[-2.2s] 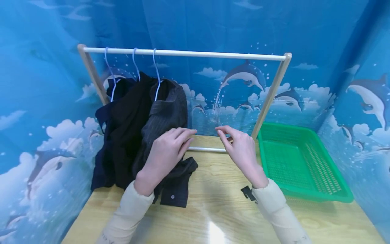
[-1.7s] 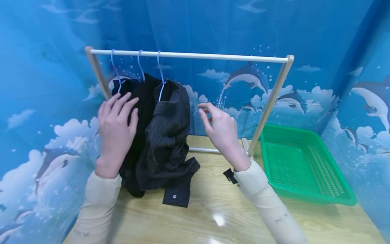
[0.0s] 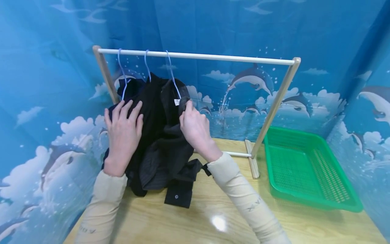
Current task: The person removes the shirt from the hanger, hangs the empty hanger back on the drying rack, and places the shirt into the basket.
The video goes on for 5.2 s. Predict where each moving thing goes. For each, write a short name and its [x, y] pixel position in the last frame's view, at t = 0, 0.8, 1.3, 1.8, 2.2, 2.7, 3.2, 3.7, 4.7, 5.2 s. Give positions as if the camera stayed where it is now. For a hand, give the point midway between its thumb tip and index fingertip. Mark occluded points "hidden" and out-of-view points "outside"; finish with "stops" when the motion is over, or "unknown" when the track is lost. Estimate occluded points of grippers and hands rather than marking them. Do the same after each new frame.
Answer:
gray pinstriped shirt: [172, 145] [186, 138] [188, 138] [194, 140] [201, 147] [210, 155] [216, 161] [218, 164] [223, 171] [225, 172]
light blue wire hanger: [175, 87] [196, 83] [196, 84] [205, 90] [218, 100] [232, 116] [235, 125] [235, 130] [235, 140] [237, 141]
right hand: [184, 109] [213, 104] [216, 107] [227, 114] [240, 124] [256, 138] [262, 145] [263, 148] [267, 153] [269, 150]

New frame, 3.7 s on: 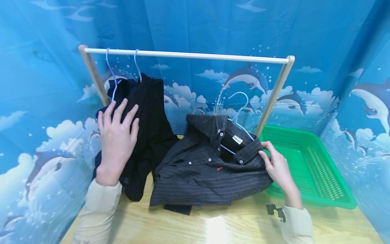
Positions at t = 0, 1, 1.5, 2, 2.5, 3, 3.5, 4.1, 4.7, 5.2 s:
gray pinstriped shirt: [213, 166] [217, 174] [219, 175] [220, 176] [220, 175] [216, 176] [215, 176] [214, 178] stops
light blue wire hanger: [230, 130] [230, 140] [232, 142] [233, 141] [230, 140] [224, 140] [223, 141] [222, 143] [212, 147] [208, 145]
left hand: [137, 113] [185, 133] [182, 141] [179, 145] [177, 144] [176, 145] [175, 146] [179, 144] [192, 145] [186, 144]
right hand: [259, 148] [262, 154] [264, 150] [268, 150] [269, 148] [263, 148] [259, 149] [257, 149] [245, 151] [258, 149]

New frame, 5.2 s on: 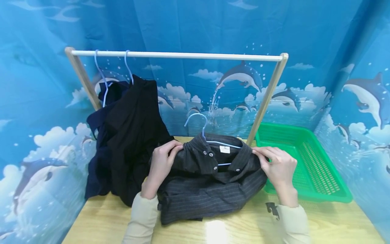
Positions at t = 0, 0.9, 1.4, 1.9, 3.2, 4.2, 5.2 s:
gray pinstriped shirt: [210, 180] [209, 178] [208, 179] [207, 178] [204, 180] [203, 184] [203, 186]
light blue wire hanger: [204, 146] [201, 143] [202, 144] [198, 140] [255, 136] [252, 107] [233, 96]
left hand: [182, 146] [178, 145] [178, 145] [177, 144] [172, 144] [181, 148] [184, 149]
right hand: [254, 148] [257, 145] [266, 144] [258, 143] [295, 149] [287, 127] [263, 111]

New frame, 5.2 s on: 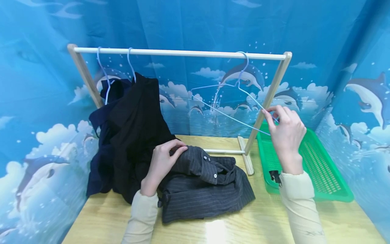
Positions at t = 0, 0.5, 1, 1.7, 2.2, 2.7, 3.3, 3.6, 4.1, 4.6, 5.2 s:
gray pinstriped shirt: [205, 184] [205, 185] [202, 184] [202, 186] [204, 187] [210, 187] [209, 187] [209, 187] [208, 188] [213, 188] [242, 165]
left hand: [186, 147] [191, 150] [205, 165] [172, 150] [187, 159] [203, 194] [203, 194] [201, 186] [199, 186] [204, 181] [233, 158]
right hand: [266, 110] [232, 134] [204, 167] [210, 195] [215, 199] [224, 183] [216, 186] [217, 185] [215, 182] [219, 180] [253, 158]

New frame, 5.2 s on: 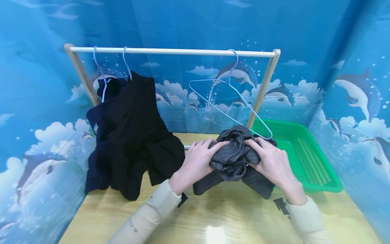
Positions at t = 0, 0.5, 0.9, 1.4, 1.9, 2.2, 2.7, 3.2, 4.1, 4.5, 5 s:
gray pinstriped shirt: [234, 158] [282, 148] [300, 151] [292, 164] [295, 164] [292, 163] [294, 165] stops
left hand: [226, 152] [269, 140] [289, 146] [283, 157] [276, 157] [275, 167] [266, 158] [240, 150] [155, 113] [120, 112] [124, 116]
right hand: [245, 152] [292, 139] [314, 142] [301, 153] [279, 169] [279, 170] [280, 155] [249, 154] [204, 131] [186, 121] [165, 112]

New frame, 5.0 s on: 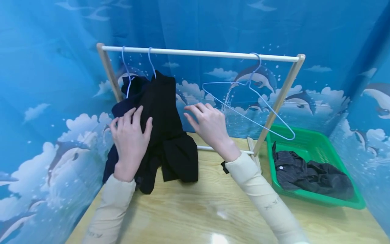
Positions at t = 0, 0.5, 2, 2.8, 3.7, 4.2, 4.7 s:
black shirt: [158, 131] [167, 137] [192, 135] [212, 154] [225, 161] [225, 163] [222, 161]
light blue wire hanger: [155, 75] [161, 80] [194, 91] [219, 125] [236, 135] [224, 134] [220, 132]
left hand: [145, 112] [158, 118] [162, 111] [172, 121] [186, 136] [174, 134] [170, 135]
right hand: [184, 112] [167, 104] [221, 114] [254, 139] [273, 145] [261, 150] [262, 147]

